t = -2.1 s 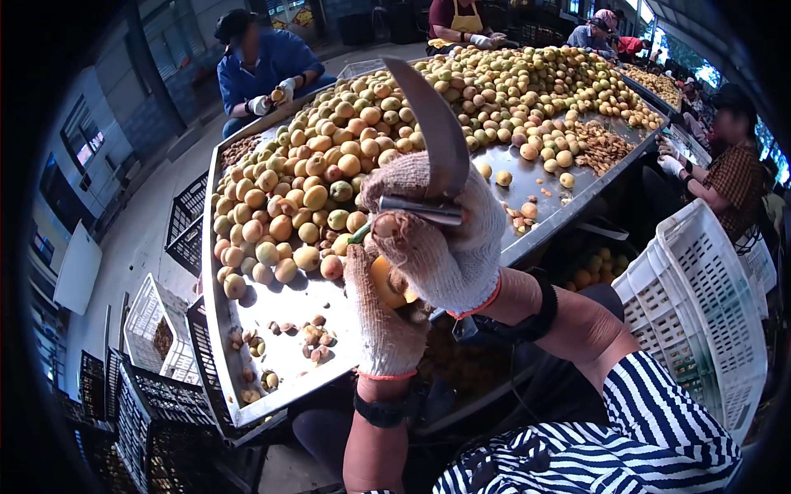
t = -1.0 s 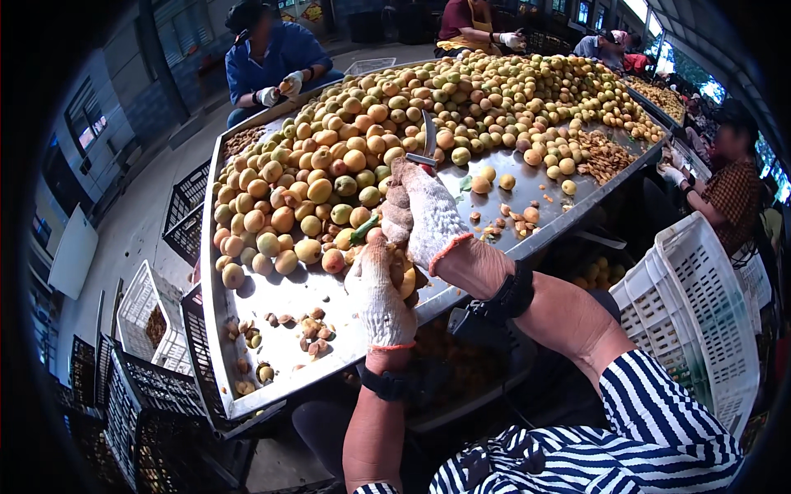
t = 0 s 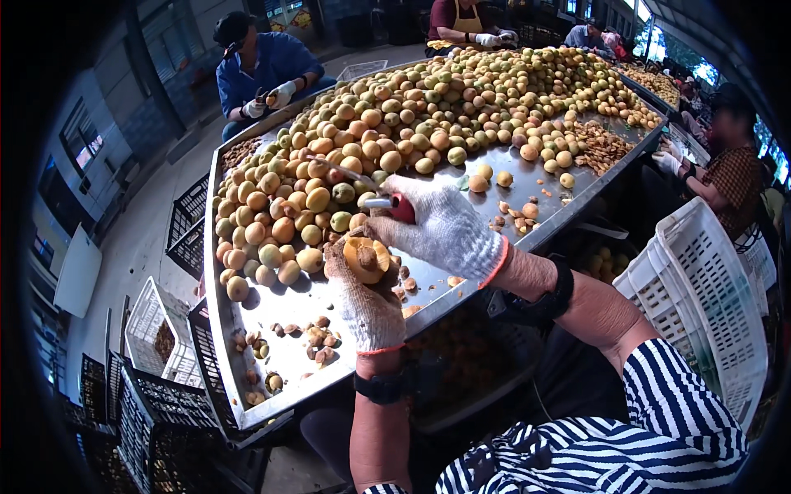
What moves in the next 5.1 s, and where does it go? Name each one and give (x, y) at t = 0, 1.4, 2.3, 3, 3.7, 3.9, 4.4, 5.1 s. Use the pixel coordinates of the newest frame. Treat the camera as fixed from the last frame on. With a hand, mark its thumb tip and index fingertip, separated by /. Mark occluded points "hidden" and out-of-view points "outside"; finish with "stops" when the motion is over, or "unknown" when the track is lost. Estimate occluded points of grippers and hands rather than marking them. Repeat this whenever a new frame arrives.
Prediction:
curved knife with red handle: (382, 198) (494, 184) (661, 357) (554, 218) (423, 265) (424, 246) (454, 193) (349, 99)
halved yellow peach: (366, 259) (384, 265) (378, 272) (377, 270) (412, 253) (415, 258) (423, 268) (466, 268)
left hand: (326, 252)/(350, 235) (364, 247)/(372, 237) (361, 254)/(368, 238) (352, 258)/(364, 238) (411, 250)/(408, 234) (411, 249)/(412, 235) (402, 255)/(406, 244) (469, 285)/(472, 280)
right hand: (369, 220)/(385, 203) (478, 208)/(464, 216) (656, 411)/(622, 444) (527, 266)/(503, 267) (433, 283)/(422, 251) (434, 279)/(422, 239) (428, 230)/(432, 218) (339, 98)/(326, 116)

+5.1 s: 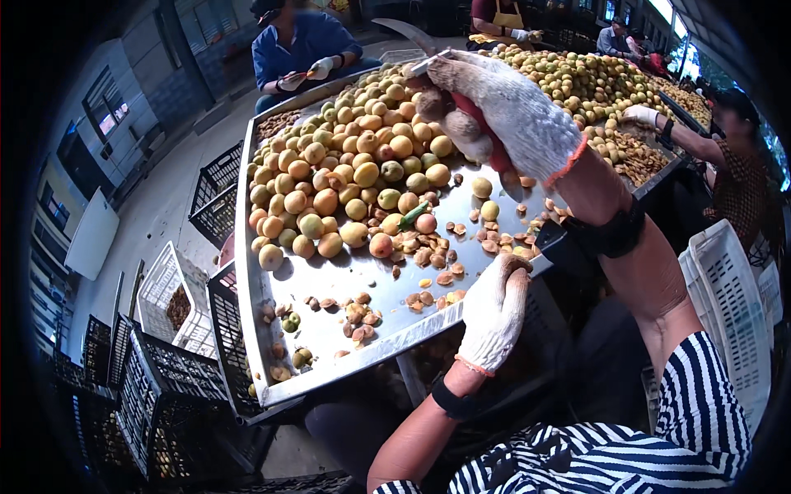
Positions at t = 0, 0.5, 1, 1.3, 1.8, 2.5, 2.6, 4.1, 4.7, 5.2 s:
curved knife with red handle: (442, 72) (568, 202) (562, 206) (542, 222) (540, 260) (513, 256) (512, 257) (462, 268) (448, 256) (433, 251)
yellow-green peach: (269, 257) (263, 253) (259, 250) (324, 237) (460, 239) (448, 254) (449, 254) (427, 248) (423, 234) (418, 237)
left hand: (523, 274)/(526, 270) (356, 244)/(356, 236) (280, 266)/(265, 252) (337, 248)/(322, 212) (493, 257)/(465, 212) (435, 234)/(443, 221) (427, 233)/(442, 221) (392, 228)/(430, 218) (407, 221)/(414, 207) (389, 226)/(406, 214)
right hand: (435, 68)/(414, 85) (585, 195)/(558, 211) (567, 206)/(551, 217) (550, 226)/(529, 235) (542, 278)/(535, 253) (515, 274)/(510, 245) (513, 275)/(508, 246) (465, 289)/(462, 267) (446, 273)/(452, 258) (446, 278)/(448, 273)

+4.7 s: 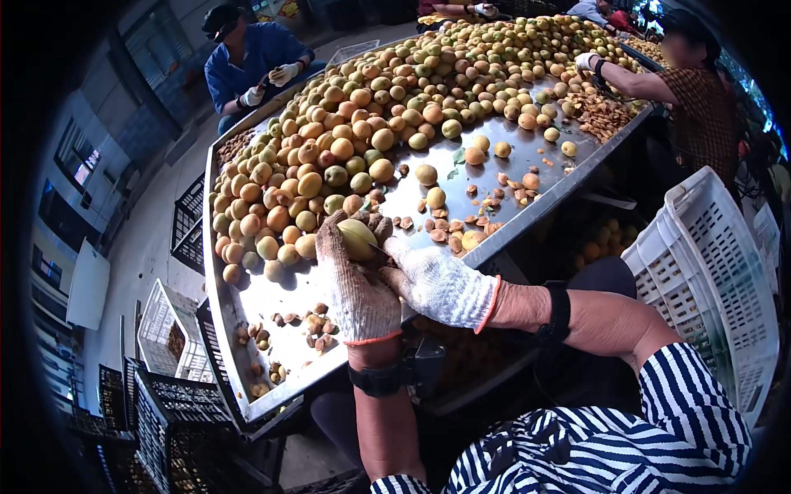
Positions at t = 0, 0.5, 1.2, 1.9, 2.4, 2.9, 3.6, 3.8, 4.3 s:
curved knife with red handle: (386, 257) (371, 255) (363, 263) (359, 260) (350, 262) (345, 239) (444, 144) (436, 159) (422, 174)
yellow-green peach: (356, 240) (349, 245) (345, 253) (338, 250) (328, 256) (331, 265) (368, 243) (382, 235) (411, 219)
left hand: (332, 232)/(342, 214) (312, 242)/(333, 225) (309, 241)/(361, 222) (308, 239)/(328, 236) (309, 258)/(323, 242) (309, 261)/(326, 252) (466, 312)/(445, 266) (438, 289)/(432, 263) (405, 230)/(396, 203)
right hand: (385, 275)/(391, 258) (388, 279)/(391, 273) (378, 281)/(378, 262) (373, 280)/(372, 258) (364, 282)/(353, 257) (358, 259)/(357, 252) (457, 154)/(450, 145) (450, 169)/(443, 162) (426, 194)/(430, 209)

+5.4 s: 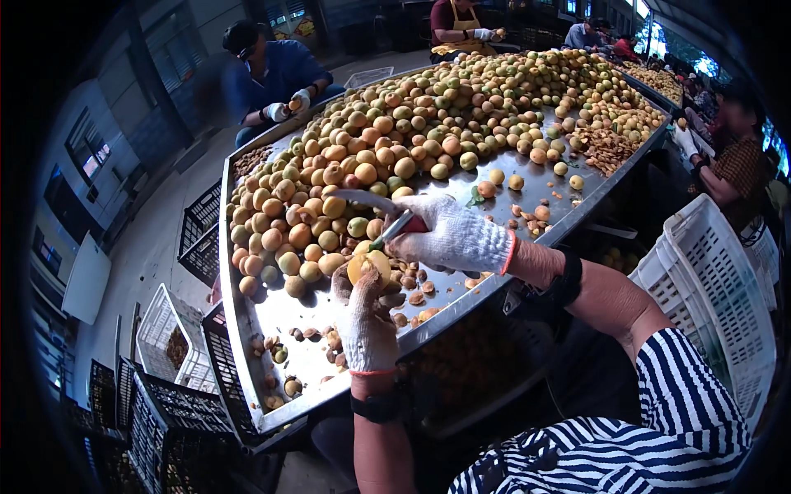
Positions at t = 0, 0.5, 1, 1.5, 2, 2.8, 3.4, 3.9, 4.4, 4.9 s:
curved knife with red handle: (397, 217) (422, 165) (386, 200) (382, 232) (343, 313) (381, 162) (359, 182) (365, 174) (408, 190) (413, 175)
yellow-green peach: (368, 269) (362, 276) (384, 289) (387, 303) (387, 296) (386, 285) (379, 295) (384, 294) stops
left hand: (369, 274)/(364, 259) (326, 267)/(349, 254) (419, 296)/(361, 254) (384, 275)/(373, 255) (391, 276)/(400, 255) (356, 264)/(366, 260) (343, 269)/(353, 264) (356, 261)/(365, 263) (367, 276)/(361, 265) (361, 266)/(373, 255)
right hand: (397, 247)/(399, 235) (403, 191)/(403, 203) (334, 229)/(339, 213) (330, 254)/(333, 240) (337, 306)/(341, 288) (350, 175)/(359, 187) (330, 193)/(331, 206) (340, 192)/(348, 199) (376, 193)/(391, 208) (385, 177)/(379, 187)

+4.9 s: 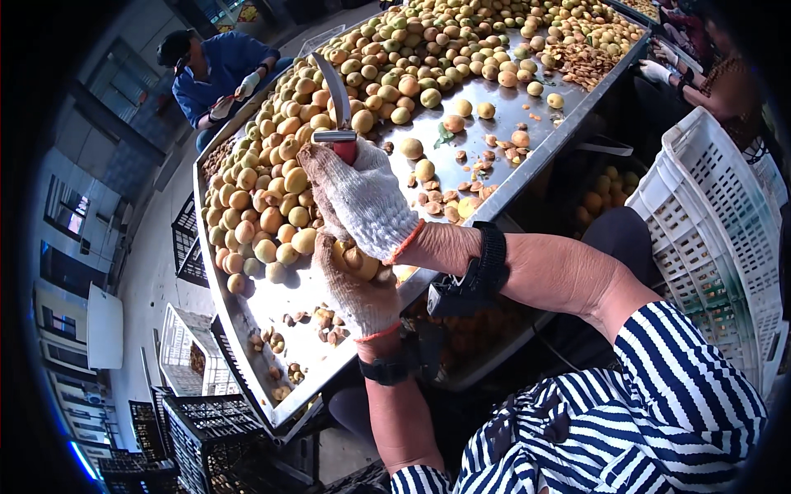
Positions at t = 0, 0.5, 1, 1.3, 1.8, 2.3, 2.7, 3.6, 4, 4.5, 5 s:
curved knife with red handle: (341, 133) (340, 156) (391, 198) (434, 213) (378, 188) (340, 158) (483, 97) (473, 140) (436, 205) (417, 239) (413, 222)
yellow-green peach: (357, 261) (374, 265) (403, 261) (389, 263) (363, 267) (336, 272) hidden hidden hidden hidden hidden
red-orange peach: (326, 245) (326, 245) (326, 245) (326, 245) (326, 245) hidden hidden (344, 246) (361, 213) (371, 236) (368, 220)
left hand: (321, 242)/(333, 226) (354, 241)/(364, 238) (423, 247)/(386, 221) (425, 239)/(403, 215) (385, 221)/(394, 209) (312, 250)/(328, 242) (349, 241)/(349, 233) (344, 266)/(333, 239) (374, 222)/(359, 208) (387, 239)/(365, 226) (366, 231)/(364, 208)
right hand: (309, 146)/(308, 158) (304, 177)/(310, 192) (335, 243)/(345, 239) (366, 251)/(365, 234) (341, 239)/(351, 240) (339, 181)/(347, 182) (478, 110)/(476, 127) (479, 170)/(465, 165) (441, 217)/(436, 207) (422, 257)/(405, 228) (421, 244)/(405, 217)

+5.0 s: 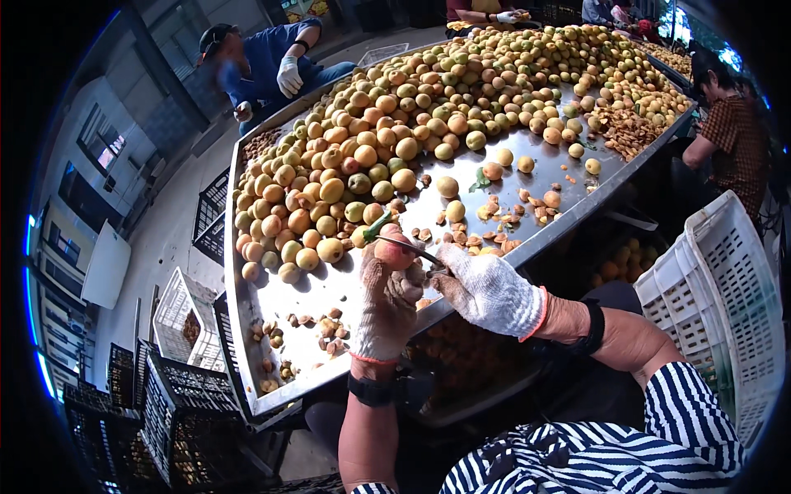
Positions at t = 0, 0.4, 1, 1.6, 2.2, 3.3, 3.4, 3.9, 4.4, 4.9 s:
curved knife with red handle: (435, 262) (449, 273) (419, 281) (422, 269) (432, 265) (407, 261) (407, 262) (389, 264) (447, 274) (388, 273)
red-orange peach: (394, 251) (387, 263) (373, 269) (383, 259) (404, 257) (383, 253) (383, 253) (366, 261) (395, 277) hidden
left hand: (390, 260)/(392, 237) (395, 270)/(386, 240) (373, 269)/(374, 257) (368, 267)/(370, 246) (403, 270)/(395, 239) (369, 268)/(365, 240) (371, 267)/(368, 239) (370, 266)/(366, 243) (387, 285)/(394, 262) (400, 306)/(385, 283)
right hand: (437, 284)/(429, 256) (441, 291)/(434, 254) (423, 295)/(410, 261) (411, 299)/(407, 266) (437, 292)/(435, 270) (408, 281)/(403, 246) (408, 283)/(402, 245) (405, 287)/(401, 268) (434, 298)/(434, 263) (340, 294)/(347, 259)

